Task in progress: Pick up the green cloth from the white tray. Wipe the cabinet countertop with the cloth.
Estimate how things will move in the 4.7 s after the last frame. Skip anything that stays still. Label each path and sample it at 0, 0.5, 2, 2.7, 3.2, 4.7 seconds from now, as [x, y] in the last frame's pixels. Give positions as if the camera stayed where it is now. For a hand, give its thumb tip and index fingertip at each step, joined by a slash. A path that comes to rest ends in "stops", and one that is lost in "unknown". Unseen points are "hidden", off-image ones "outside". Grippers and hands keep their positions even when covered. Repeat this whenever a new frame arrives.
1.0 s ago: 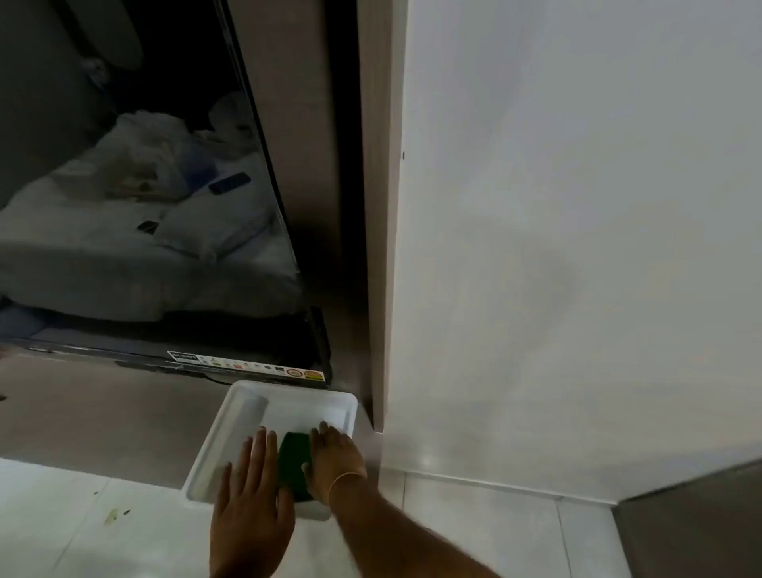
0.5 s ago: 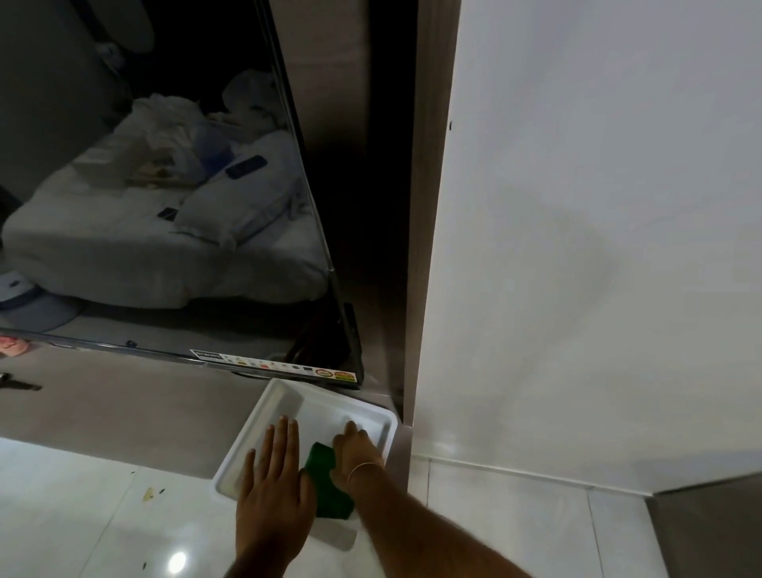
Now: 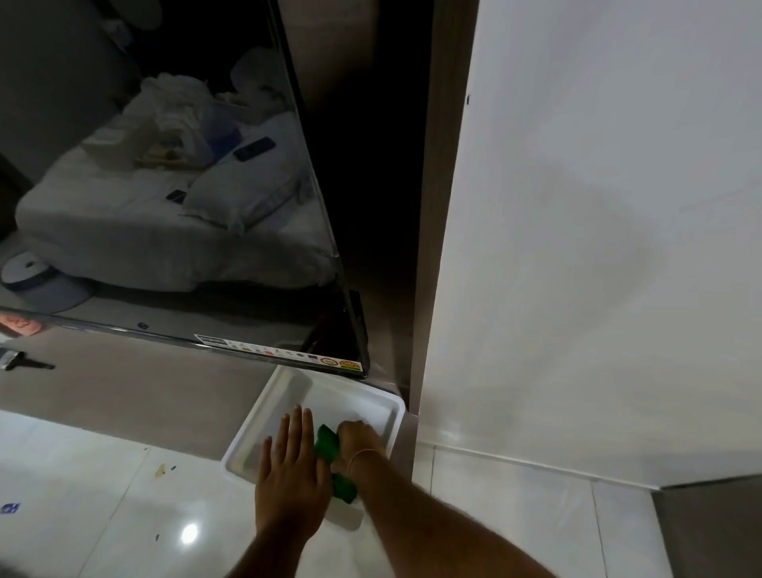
green cloth: [335, 462] [391, 427] hidden hidden hidden hidden
left hand: [320, 452]/[303, 410] [364, 438]/[342, 396] outside outside outside outside
right hand: [333, 460]/[343, 441] [390, 428]/[390, 400] outside unknown

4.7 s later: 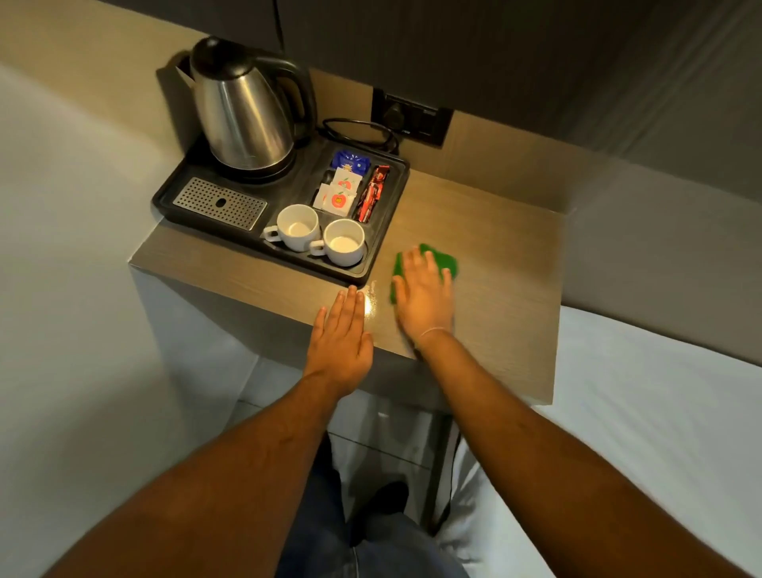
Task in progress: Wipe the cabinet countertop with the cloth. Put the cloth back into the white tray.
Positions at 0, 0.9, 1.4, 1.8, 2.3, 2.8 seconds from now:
green cloth: [424, 272] [428, 306] [433, 338] [250, 320] outside outside
left hand: [365, 335]/[358, 294] [362, 334]/[357, 294] [360, 326]/[361, 272] [208, 393]/[178, 331] outside outside
right hand: [399, 276]/[408, 250] [381, 358]/[411, 283] [451, 364]/[443, 307] [270, 341]/[253, 294] outside outside

